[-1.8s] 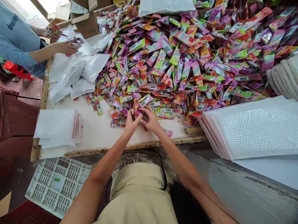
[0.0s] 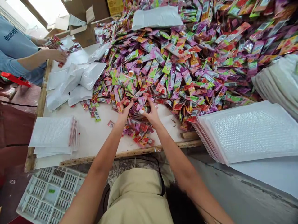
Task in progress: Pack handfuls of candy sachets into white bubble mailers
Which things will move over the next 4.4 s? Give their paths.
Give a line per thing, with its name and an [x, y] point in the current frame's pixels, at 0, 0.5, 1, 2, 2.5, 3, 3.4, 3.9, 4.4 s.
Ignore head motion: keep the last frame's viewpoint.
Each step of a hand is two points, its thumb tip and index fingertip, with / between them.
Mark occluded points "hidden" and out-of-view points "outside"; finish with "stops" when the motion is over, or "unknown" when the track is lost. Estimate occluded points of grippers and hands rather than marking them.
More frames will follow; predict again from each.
handful of colorful candy sachets: hidden hidden hidden [161, 129] [163, 124] [163, 124] [175, 123] [153, 123] [165, 121]
scoop of colorful candy sachets: [138, 109] [143, 110] [142, 118] [139, 118] hidden hidden hidden hidden hidden
left hand: [133, 100]/[128, 96] [137, 117]/[136, 110] [139, 126]/[136, 112] [123, 131]/[123, 125] [126, 129]/[122, 128] [128, 129]/[124, 127] [114, 125]/[113, 126] [124, 121]/[122, 121] [106, 119]/[105, 120]
right hand: [139, 110]/[146, 96] [148, 122]/[146, 111] [145, 130]/[145, 116] [163, 135]/[160, 125] [162, 127]/[164, 119] [156, 128]/[160, 121] [168, 125]/[172, 124] [149, 127]/[151, 123] [160, 125]/[160, 123]

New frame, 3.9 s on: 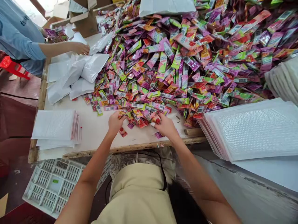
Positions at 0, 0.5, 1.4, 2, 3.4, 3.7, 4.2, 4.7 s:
handful of colorful candy sachets: [156, 119] [170, 117] [167, 117] [178, 122] [173, 111] [176, 117] [157, 115] [174, 119]
left hand: [126, 116]/[124, 117] [109, 114]/[108, 114] [135, 109]/[137, 104] [121, 99]/[115, 106] [131, 115]/[125, 110] [121, 115]/[117, 115] [117, 133]/[121, 132] [130, 119]/[130, 112]
right hand: [152, 123]/[154, 119] [165, 121]/[164, 119] [164, 120]/[167, 121] [172, 119]/[174, 119] [165, 115]/[168, 110] [172, 121]/[174, 118] [154, 119]/[157, 118] [163, 122]/[166, 115]

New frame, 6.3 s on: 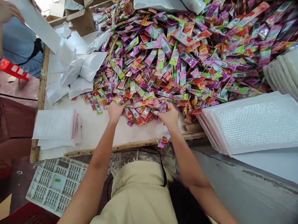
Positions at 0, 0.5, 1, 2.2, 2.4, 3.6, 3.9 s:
handful of colorful candy sachets: [161, 107] [168, 115] [181, 114] [175, 143] [164, 148] [153, 129] [153, 129]
left hand: [126, 104]/[119, 105] [111, 111]/[108, 112] [117, 115]/[111, 114] unknown
right hand: [155, 113]/[160, 108] [170, 122]/[172, 116] [166, 121]/[170, 115] [176, 148]/[172, 142] [170, 149]/[159, 145] [150, 137]/[149, 128] [147, 145]/[143, 131]

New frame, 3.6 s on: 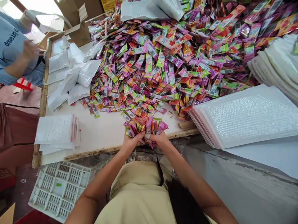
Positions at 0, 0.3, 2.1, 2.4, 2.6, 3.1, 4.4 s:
white bubble mailer: [54, 129] [54, 129] hidden [94, 120] [115, 125] [112, 127] [109, 124]
handful of colorful candy sachets: [146, 128] [146, 127] [166, 121] [167, 123] [167, 118] [134, 132] [133, 123]
left hand: [145, 132]/[142, 125] [144, 131]/[144, 116] unknown
right hand: [143, 135]/[143, 127] [140, 143]/[137, 130] [160, 126]/[158, 120] [159, 127]/[159, 127] [156, 126]/[158, 123] [138, 135]/[134, 126] [128, 129]/[127, 126]

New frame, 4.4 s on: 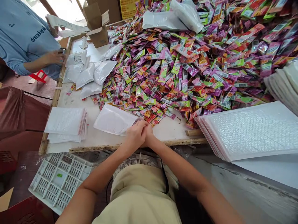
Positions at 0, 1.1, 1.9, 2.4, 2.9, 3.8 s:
white bubble mailer: [116, 121] [118, 120] [117, 112] [117, 105] [116, 110] [115, 115]
handful of colorful candy sachets: [141, 123] [136, 126] [136, 129] [139, 134] [137, 129] [135, 132]
left hand: [144, 127]/[146, 125] [130, 124]/[128, 125] [134, 133]/[130, 132] [137, 132]/[134, 125] [133, 125]/[134, 125] [133, 135]/[134, 132]
right hand: [135, 128]/[134, 125] [138, 132]/[137, 123] [137, 133]/[139, 123] [136, 132]/[133, 126] [133, 135]/[136, 119] [135, 142]/[136, 122]

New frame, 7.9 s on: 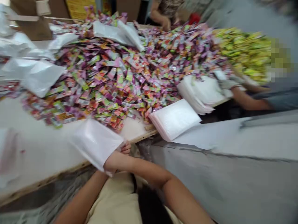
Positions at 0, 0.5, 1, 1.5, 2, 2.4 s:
white bubble mailer: hidden [97, 147] [82, 151] [86, 150] [93, 143] [92, 146]

